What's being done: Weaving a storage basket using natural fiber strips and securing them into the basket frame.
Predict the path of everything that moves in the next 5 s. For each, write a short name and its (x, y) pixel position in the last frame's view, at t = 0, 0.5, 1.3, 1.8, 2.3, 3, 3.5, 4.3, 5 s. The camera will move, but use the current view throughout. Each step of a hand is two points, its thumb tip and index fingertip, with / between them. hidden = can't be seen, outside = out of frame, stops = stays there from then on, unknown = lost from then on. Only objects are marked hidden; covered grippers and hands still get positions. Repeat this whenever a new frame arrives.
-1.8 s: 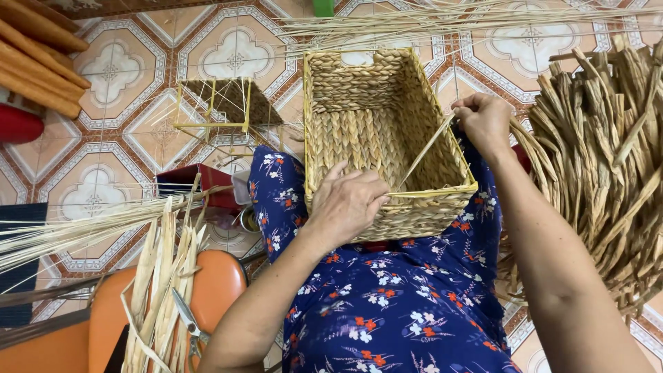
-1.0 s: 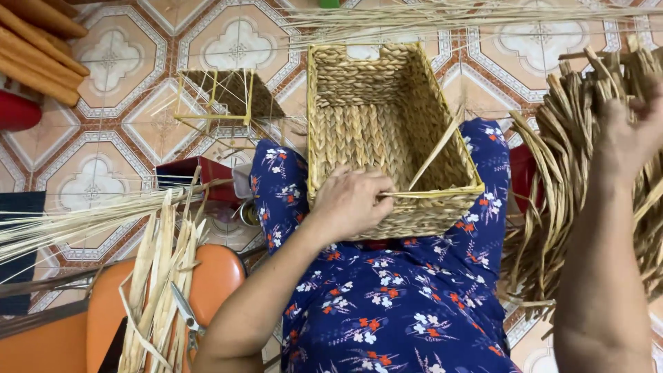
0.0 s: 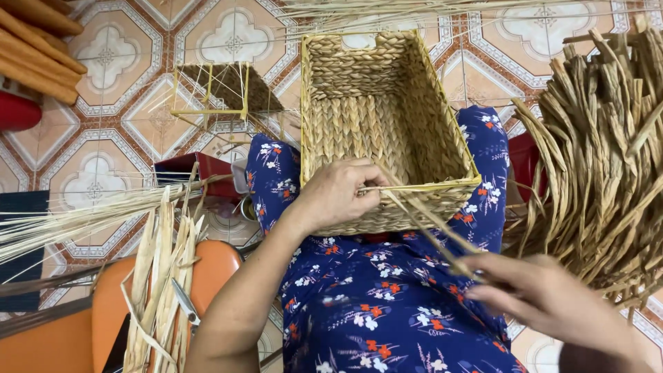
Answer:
dried fiber weaving strip: (440, 230) (486, 143) (438, 128) (434, 241) (436, 195) (439, 130) (447, 227) (438, 122) (405, 162)
left hand: (378, 193)/(382, 187) (385, 190)/(384, 176) (393, 192)/(396, 179) (382, 193)/(388, 186) (397, 193)/(393, 179) (403, 195)/(394, 196) (383, 192)/(389, 184) (405, 190)/(407, 176) (399, 190)/(411, 173)
right hand: (467, 288)/(453, 260) (605, 115)/(608, 113) (415, 222)/(415, 207) (475, 281)/(468, 276) unknown

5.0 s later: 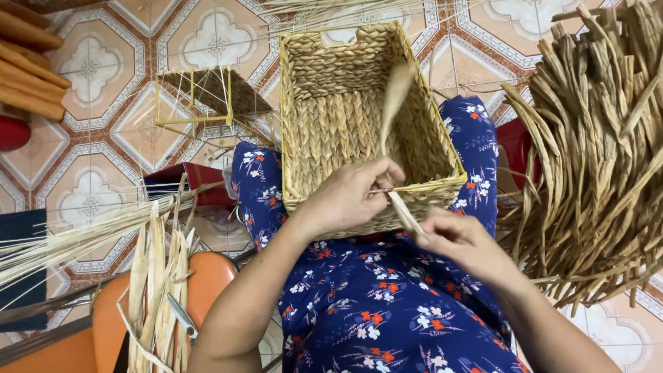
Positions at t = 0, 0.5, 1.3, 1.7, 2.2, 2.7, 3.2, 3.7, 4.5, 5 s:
dried fiber weaving strip: (390, 166) (516, 127) (429, 121) (418, 122) (436, 227) (440, 107) (420, 111) (422, 118) (426, 224) (492, 111)
left hand: (384, 196)/(395, 178) (388, 195)/(396, 182) (397, 187)/(404, 167) (391, 193)/(403, 173) (389, 191)/(395, 181) (400, 192)/(407, 172) (403, 186)/(402, 178) (397, 187)/(412, 168) (394, 189)/(397, 183) (430, 179)/(425, 174)
right hand: (426, 236)/(426, 239) (606, 117)/(563, 128) (420, 217)/(414, 201) (408, 214)/(412, 211) (467, 251)/(454, 242) (456, 84)/(466, 80) (468, 140)/(462, 132) (403, 217)/(413, 199) (458, 236)/(447, 243) (615, 102)/(534, 82)

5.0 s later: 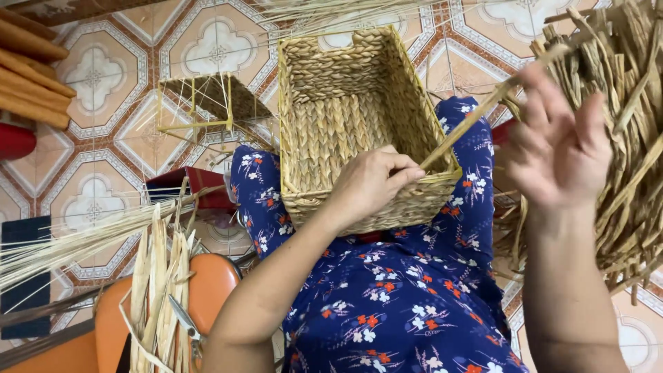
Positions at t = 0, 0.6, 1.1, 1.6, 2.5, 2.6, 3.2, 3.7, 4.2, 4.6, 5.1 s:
dried fiber weaving strip: (479, 112) (431, 137) (511, 96) (493, 119) (430, 119) (423, 116) (425, 150) (405, 279) (496, 285) (468, 90) (458, 91)
left hand: (422, 180)/(418, 174) (421, 166)/(424, 164) (413, 191)/(407, 179) (416, 200)/(411, 185) (403, 192)/(405, 183) (404, 189)/(403, 185) (405, 182)/(400, 179) (404, 176)/(398, 179) (400, 195)/(401, 185) (417, 184)/(411, 180) (413, 178)/(403, 177)
right hand: (594, 101)/(517, 84) (442, 133)/(430, 123) (528, 26)/(506, 48) (428, 141)/(414, 132) (410, 172)/(407, 169) (417, 179)/(415, 176) (440, 240)/(443, 232) (420, 225)/(396, 213) (434, 250)/(431, 237) (509, 38)/(505, 37) (497, 16)/(486, 10)

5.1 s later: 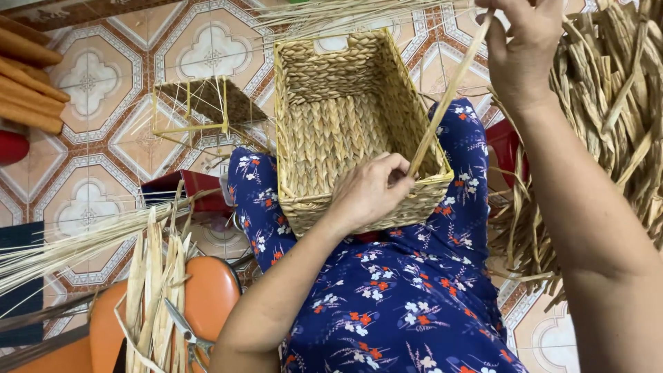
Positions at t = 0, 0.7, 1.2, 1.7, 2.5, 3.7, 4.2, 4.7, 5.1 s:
dried fiber weaving strip: (452, 91) (437, 122) (427, 123) (416, 151) (472, 288) (455, 107) (437, 126) (432, 131) (420, 146)
left hand: (409, 178)/(400, 177) (407, 195)/(399, 183) (404, 194)/(395, 174) (407, 177)/(400, 181) (405, 176)/(393, 182) (416, 175)/(409, 174) (422, 188)/(409, 181) (414, 194)/(403, 178) (408, 182)/(400, 185)
right hand: (488, 18)/(477, 12) (412, 114)/(406, 115) (404, 125)/(399, 125) (441, 174)/(437, 154) (428, 228)/(411, 217) (476, 55)/(469, 53) (437, 105)/(425, 114) (429, 112)/(418, 123) (441, 150)/(440, 121)

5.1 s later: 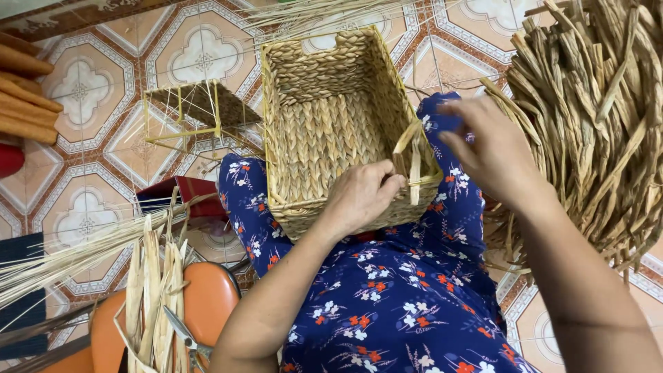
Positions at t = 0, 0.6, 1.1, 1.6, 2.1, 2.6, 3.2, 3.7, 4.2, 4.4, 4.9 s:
dried fiber weaving strip: (413, 143) (484, 269) (554, 225) (431, 122) (395, 111) (405, 136) (396, 147) (400, 148) (421, 267) (456, 265) (545, 215)
left hand: (402, 180)/(395, 183) (404, 174)/(393, 183) (401, 177)/(391, 176) (415, 189)/(409, 182) (395, 187)/(382, 194) (399, 193)/(387, 187) (392, 200)/(382, 176) (397, 180)/(386, 185) (398, 179)/(387, 182) (398, 179)/(385, 181) (405, 200)/(402, 184)
right hand: (434, 147)/(431, 118) (529, 297)/(520, 305) (460, 215)/(449, 216) (440, 98)/(436, 88) (403, 72)/(392, 55) (404, 111)/(392, 117) (388, 126)/(380, 132) (411, 208)/(410, 194) (446, 248)/(433, 231) (421, 230)/(413, 219) (479, 184)/(467, 181)

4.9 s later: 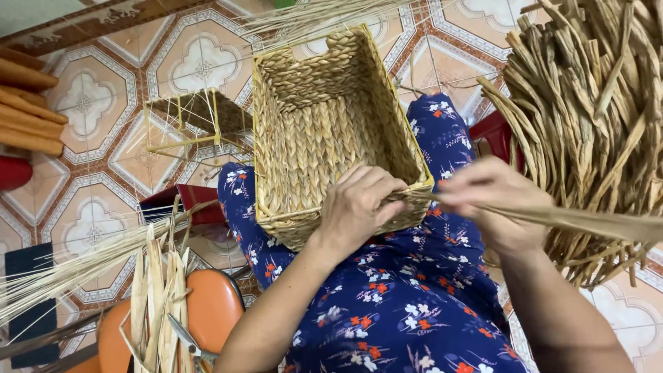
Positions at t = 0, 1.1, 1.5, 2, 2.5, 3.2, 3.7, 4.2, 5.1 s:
dried fiber weaving strip: (544, 217) (425, 142) (416, 144) (405, 157) (451, 269) (491, 300) (416, 99) (432, 121) (403, 97)
left hand: (404, 204)/(401, 188) (415, 194)/(403, 186) (409, 197)/(394, 179) (402, 179)/(396, 186) (406, 180)/(397, 188) (406, 200)/(409, 185) (414, 184)/(405, 189) (414, 190)/(401, 181) (413, 166)/(400, 174)
right hand: (477, 187)/(465, 184) (422, 114)/(410, 115) (408, 127)/(397, 128) (428, 206)/(420, 194) (468, 246)/(456, 235) (437, 255)/(428, 240) (415, 88)/(416, 59) (446, 59)/(430, 50) (450, 90)/(439, 102)

